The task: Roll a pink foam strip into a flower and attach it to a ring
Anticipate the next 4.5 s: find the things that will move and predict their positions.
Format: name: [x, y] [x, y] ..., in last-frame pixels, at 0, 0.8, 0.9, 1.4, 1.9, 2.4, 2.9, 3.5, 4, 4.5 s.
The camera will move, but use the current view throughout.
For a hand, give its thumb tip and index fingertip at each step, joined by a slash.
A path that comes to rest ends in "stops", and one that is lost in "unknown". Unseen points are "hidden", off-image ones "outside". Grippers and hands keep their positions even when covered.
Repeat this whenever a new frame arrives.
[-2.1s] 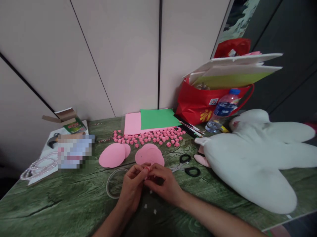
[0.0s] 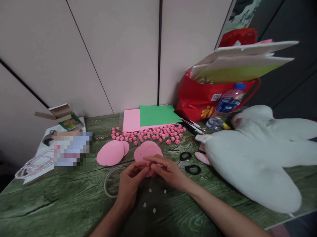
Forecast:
pink rolled foam flower: [150, 168] [150, 168] [150, 167] [148, 167] [149, 167] [148, 168] [147, 166] [147, 166] [148, 168] [117, 160]
left hand: [149, 168]/[148, 165] [147, 168]/[145, 164] [149, 169]/[148, 165] [149, 169]/[150, 166] [149, 169]/[149, 166] [150, 170]/[149, 167] [148, 171]/[147, 161] [148, 171]/[145, 161] [149, 173]/[151, 166] [119, 164]/[120, 156]
right hand: [152, 166]/[144, 162] [150, 165]/[152, 166] [152, 165]/[152, 164] [150, 168]/[148, 168] [150, 167]/[147, 168] [152, 168]/[150, 170] [151, 170]/[149, 171] [150, 170]/[150, 172] [150, 169]/[149, 171] [132, 193]/[124, 187]

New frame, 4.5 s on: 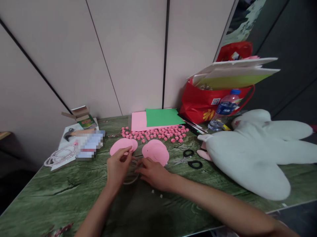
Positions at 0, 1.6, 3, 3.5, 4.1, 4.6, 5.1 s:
pink rolled foam flower: [131, 150] [131, 157] [145, 165] stops
thin translucent ring: [129, 171] hidden [137, 172] stops
black-handled scissors: [187, 161] [152, 165] hidden [181, 161] stops
left hand: [133, 153]/[133, 147] [134, 159]/[131, 155] [144, 169]/[148, 165] [144, 168]/[147, 164] [144, 164]/[144, 161] [145, 167]/[146, 163] [146, 167]/[146, 163]
right hand: [142, 179]/[136, 174] [162, 178]/[152, 163] unknown

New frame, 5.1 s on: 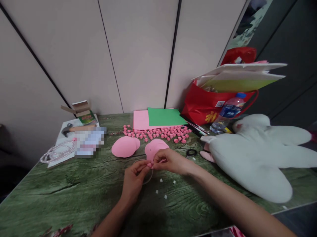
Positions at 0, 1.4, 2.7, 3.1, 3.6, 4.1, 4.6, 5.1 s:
left hand: [152, 166]/[152, 162] [150, 165]/[150, 162] [153, 166]/[153, 164] [151, 165]/[151, 161] [152, 165]/[153, 162] [152, 166]/[153, 162] [154, 170]/[156, 167] [154, 170]/[154, 166]
right hand: [152, 168]/[154, 169] [152, 163]/[150, 167] [156, 164]/[157, 169] [171, 166]/[169, 166] [157, 165]/[155, 165] [156, 167]/[154, 166] [155, 168]/[155, 165] [155, 171]/[151, 168]

